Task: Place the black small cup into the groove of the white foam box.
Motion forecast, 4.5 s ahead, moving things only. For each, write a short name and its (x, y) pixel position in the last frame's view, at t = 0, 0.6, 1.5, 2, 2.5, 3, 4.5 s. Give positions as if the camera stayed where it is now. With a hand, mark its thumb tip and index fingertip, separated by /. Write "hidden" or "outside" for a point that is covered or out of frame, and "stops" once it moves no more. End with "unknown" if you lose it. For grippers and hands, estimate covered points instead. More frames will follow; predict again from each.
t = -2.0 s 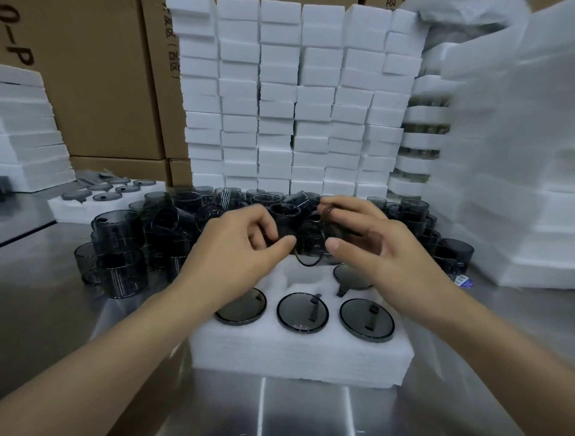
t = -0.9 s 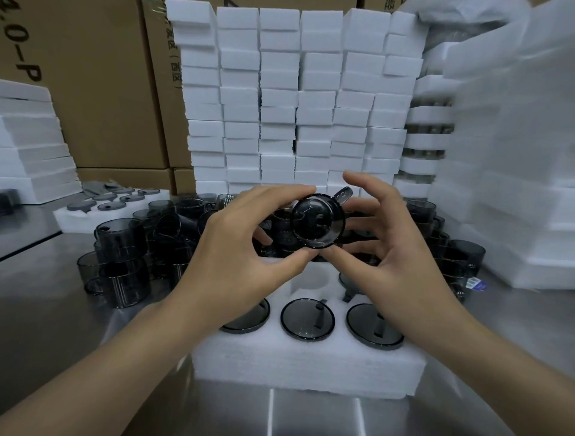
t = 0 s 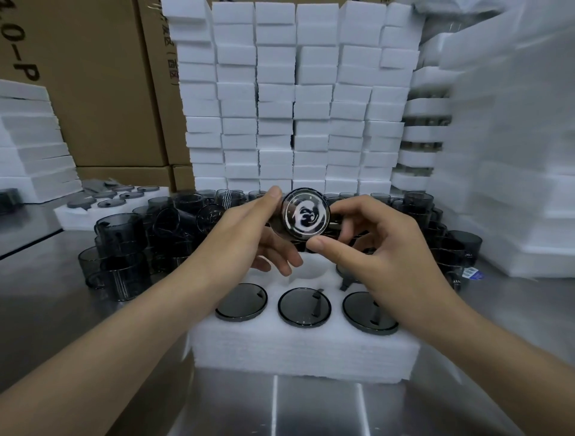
small black glass cup: (305, 214) (308, 206) (323, 221) (319, 218) (310, 220) (316, 241) (305, 255)
left hand: (277, 186)/(303, 224) (303, 205)/(303, 203) (309, 253)/(315, 198) (308, 249)/(310, 208) (294, 220)/(313, 208) (315, 247)/(311, 210) (302, 270)/(306, 231)
right hand: (316, 242)/(325, 215) (328, 217)/(311, 208) (317, 245)/(322, 194) (321, 243)/(329, 187) (311, 258)/(321, 192) (308, 272)/(302, 223) (314, 267)/(309, 233)

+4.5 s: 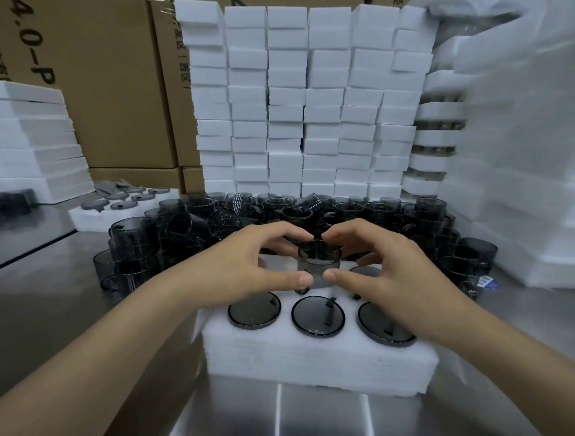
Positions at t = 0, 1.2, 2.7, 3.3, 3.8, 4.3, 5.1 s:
small black glass cup: (318, 263) (324, 276) (319, 273) stops
small black glass cup: hidden (432, 229) (356, 191) (356, 193) (352, 210) (354, 195) (359, 203)
left hand: (315, 278)/(319, 238) (347, 311)/(353, 263) (342, 208)/(330, 155) (325, 183)/(327, 156) (317, 202)/(337, 203) (317, 193)/(333, 184) (329, 203)/(335, 185)
right hand: (327, 275)/(322, 241) (427, 233)/(420, 214) (361, 220)/(386, 162) (361, 207)/(365, 174) (365, 193)/(351, 213) (350, 216)/(351, 195) (341, 226)/(370, 186)

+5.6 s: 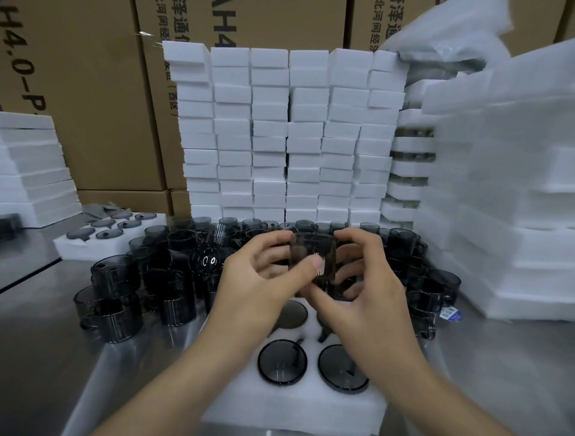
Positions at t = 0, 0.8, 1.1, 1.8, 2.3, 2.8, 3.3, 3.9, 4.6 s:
small black glass cup: (313, 258) (308, 253) (312, 253) (266, 269) (240, 300) (241, 304) (242, 306) (243, 311) (243, 311)
left hand: (312, 261)/(296, 234) (321, 258)/(297, 224) (306, 248)/(311, 235) (273, 252)/(272, 229) (261, 290)/(259, 268) (261, 302)/(257, 282) (263, 308)/(249, 288) (292, 274)/(290, 248) (346, 340)/(322, 277)
right hand: (301, 283)/(336, 236) (312, 276)/(328, 235) (301, 281)/(324, 228) (300, 298)/(310, 235) (310, 292)/(314, 245) (310, 293)/(314, 249) (311, 294)/(312, 248) (311, 293)/(311, 250) (325, 288)/(313, 271)

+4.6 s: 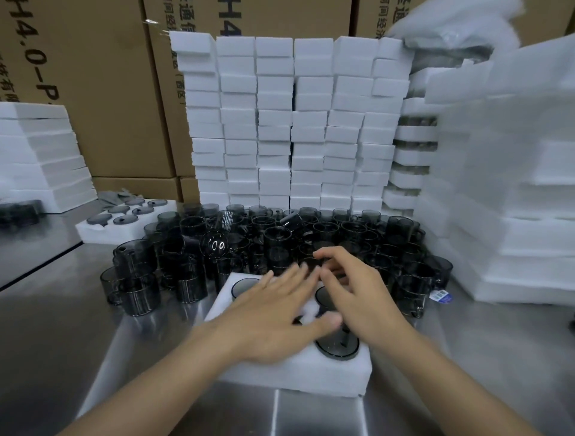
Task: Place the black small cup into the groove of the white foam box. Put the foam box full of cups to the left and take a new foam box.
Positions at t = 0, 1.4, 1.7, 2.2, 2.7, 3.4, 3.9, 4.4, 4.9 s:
small black glass cup: hidden outside (33, 242) (56, 243) (62, 246) stops
small black glass cup: (248, 289) outside outside (18, 259) (56, 228) stops
white foam box with six grooves: (287, 337) outside (48, 259) (68, 260) (74, 260) stops
white foam box with six grooves: hidden hidden hidden hidden (545, 62) (569, 62) (426, 196) (276, 336) (278, 340)
left hand: (338, 315)/(321, 261) outside (34, 255)/outside (42, 249)/(16, 272) (339, 329)/(336, 342) (335, 312)/(330, 340) (284, 261)/(281, 280) (241, 227)/(245, 243) (300, 298)/(291, 291)
right hand: (323, 271)/(313, 256) (332, 253)/(318, 252) (329, 258)/(314, 258) (323, 260)/(312, 263) (349, 247)/(343, 250) (554, 115)/outside unknown

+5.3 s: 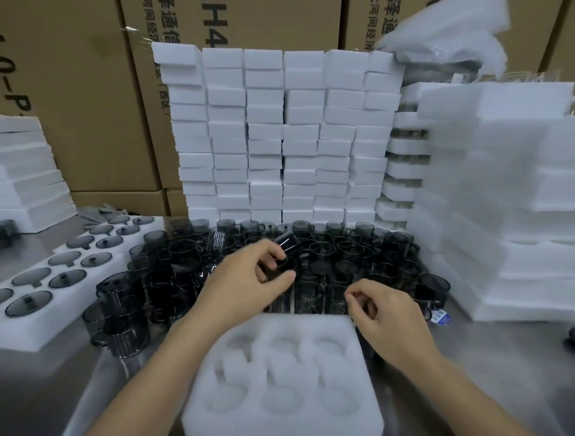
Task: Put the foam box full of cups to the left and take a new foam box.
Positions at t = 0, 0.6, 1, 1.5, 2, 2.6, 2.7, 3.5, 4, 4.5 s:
small black glass cup: (280, 268) (286, 262) (312, 320) (310, 288) (305, 266) (315, 287) (312, 291) (313, 287) (305, 288) (317, 289)
left hand: (295, 275)/(284, 263) (300, 269)/(282, 242) (321, 338)/(310, 296) (305, 307)/(297, 263) (294, 276)/(273, 241) (301, 271)/(313, 281) (300, 279)/(314, 288) (310, 281)/(316, 281) (290, 277)/(330, 290) (292, 270)/(302, 266)
right hand: (349, 300)/(347, 302) (349, 297)/(347, 299) (340, 300)/(340, 303) (320, 312)/(321, 259) (315, 313)/(332, 252) (309, 317)/(317, 267) (308, 319)/(317, 270) (311, 313)/(324, 270) (307, 320)/(319, 269) (315, 309)/(328, 260)

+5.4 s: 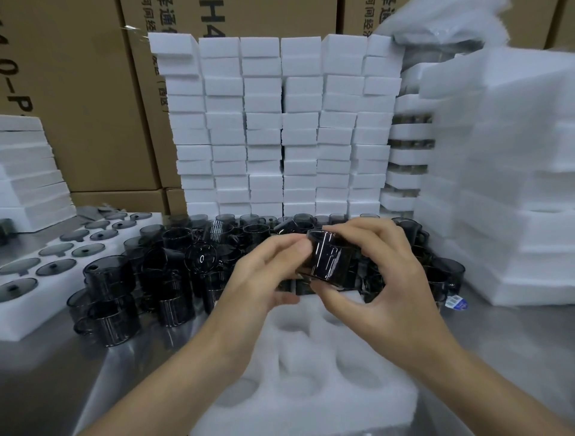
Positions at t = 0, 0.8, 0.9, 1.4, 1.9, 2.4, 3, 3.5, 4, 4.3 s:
small black glass cup: (330, 258) (303, 279) (300, 283) (333, 288) (336, 304) (337, 304) (338, 308) (341, 311) hidden hidden
left hand: (304, 252)/(316, 242) (300, 270)/(307, 251) (300, 277)/(306, 255) (301, 324)/(309, 282) (302, 323)/(309, 290) (301, 325)/(310, 290) (301, 324)/(309, 292) (302, 324)/(312, 292) (308, 326)/(316, 302) (300, 327)/(312, 301)
right hand: (319, 285)/(325, 231) (326, 272)/(320, 266) (323, 278)/(319, 273) (333, 284)/(344, 290) (333, 313)/(350, 312) (336, 308)/(357, 312) (331, 317)/(355, 323) (332, 304)/(339, 302) (303, 318)/(294, 278) (291, 328)/(292, 280)

